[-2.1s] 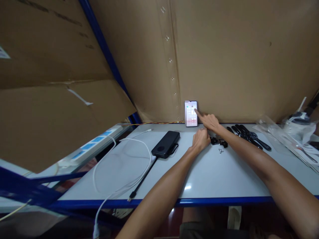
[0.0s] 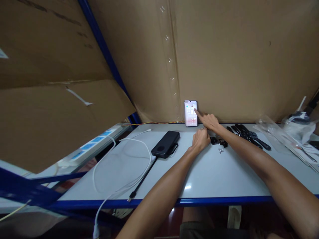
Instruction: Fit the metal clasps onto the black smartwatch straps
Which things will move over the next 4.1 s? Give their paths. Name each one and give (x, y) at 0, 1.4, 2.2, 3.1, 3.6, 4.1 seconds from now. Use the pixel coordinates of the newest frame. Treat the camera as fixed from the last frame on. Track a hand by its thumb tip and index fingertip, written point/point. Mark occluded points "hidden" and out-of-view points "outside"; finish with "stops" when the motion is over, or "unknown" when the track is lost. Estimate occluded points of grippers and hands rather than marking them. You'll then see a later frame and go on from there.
black smartwatch with strap: (252, 135) (252, 135) hidden (262, 140) (259, 113) hidden
left hand: (206, 134)/(208, 134) (206, 135)/(208, 134) (206, 134)/(208, 129) (204, 135)/(206, 132) (212, 141)/(213, 138) (213, 134)/(209, 136)
right hand: (204, 118)/(196, 107) (205, 118)/(197, 108) (222, 114)/(221, 113) (253, 141)/(256, 142) (252, 119)/(252, 123) unknown

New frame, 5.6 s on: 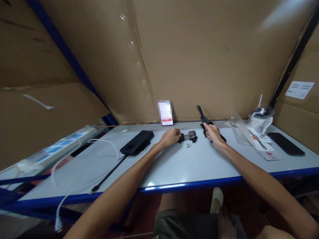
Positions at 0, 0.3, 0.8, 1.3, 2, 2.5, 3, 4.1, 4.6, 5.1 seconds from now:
black smartwatch with strap: (205, 121) (201, 122) (200, 121) (203, 120) (202, 121) (204, 121) (195, 125) (190, 129) (190, 131) hidden
square metal clasp plate: (192, 133) (192, 133) (192, 129) (186, 128) (192, 130) (195, 130) (194, 126) hidden hidden hidden
left hand: (180, 135)/(180, 136) (190, 134)/(188, 130) (193, 134)/(192, 129) (187, 129)/(187, 128) (195, 134)/(193, 133) (195, 129)/(193, 133) (194, 126)/(192, 132) (195, 125)/(192, 133) (194, 125)/(191, 134) (183, 120)/(183, 129)
right hand: (203, 122)/(208, 129) (199, 124)/(205, 131) (199, 125)/(205, 132) (199, 124)/(206, 129) (198, 126)/(204, 131) (199, 128)/(203, 131) (196, 128)/(199, 135) (193, 129)/(195, 139) (192, 130)/(194, 139) unknown

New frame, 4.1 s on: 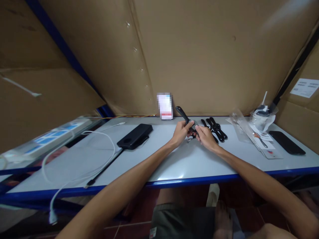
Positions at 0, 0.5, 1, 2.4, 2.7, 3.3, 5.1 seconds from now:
black smartwatch with strap: (191, 125) (191, 126) hidden (200, 122) (196, 123) (195, 125) (202, 124)
small black clasp piece: (195, 135) (195, 135) (195, 135) (195, 135) (195, 135) hidden (190, 125)
left hand: (196, 121)/(193, 129) (196, 121)/(192, 130) (184, 115)/(184, 124) (189, 130)/(189, 126) (193, 120)/(192, 125) (195, 122)/(191, 125) (192, 123)/(189, 122)

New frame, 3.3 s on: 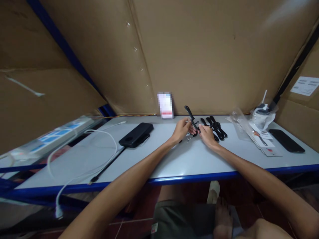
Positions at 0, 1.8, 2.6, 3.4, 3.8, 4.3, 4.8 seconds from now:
black smartwatch with strap: (195, 123) (202, 122) (196, 126) stops

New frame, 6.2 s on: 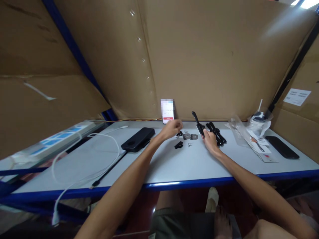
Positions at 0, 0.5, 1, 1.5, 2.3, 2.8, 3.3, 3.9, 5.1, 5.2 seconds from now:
black smartwatch with strap: (201, 128) (200, 129) (200, 129) (200, 129) (198, 131) stops
left hand: (182, 128)/(182, 130) (187, 145)/(191, 144) (188, 146)/(190, 143) (186, 142)/(189, 143) (192, 133)/(198, 127) (194, 130)/(196, 128) (195, 133)/(197, 130) (196, 132)/(196, 134) (197, 132)/(199, 134) (197, 133)/(199, 132)
right hand: (204, 128)/(202, 139) (204, 128)/(201, 139) (203, 129)/(202, 139) (203, 128)/(202, 139) (202, 130)/(199, 140) (200, 132)/(198, 139) stops

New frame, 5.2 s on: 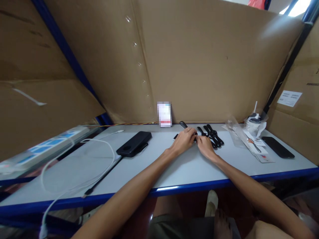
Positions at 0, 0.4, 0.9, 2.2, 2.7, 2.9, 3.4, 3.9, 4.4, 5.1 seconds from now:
left hand: (194, 135)/(197, 134) (194, 135)/(196, 137) (193, 135)/(197, 136) (192, 135)/(197, 132) (193, 134)/(195, 132) (191, 136)/(196, 138) (191, 135)/(197, 136) (191, 135)/(197, 136) (183, 131)/(189, 129) (192, 135)/(197, 134)

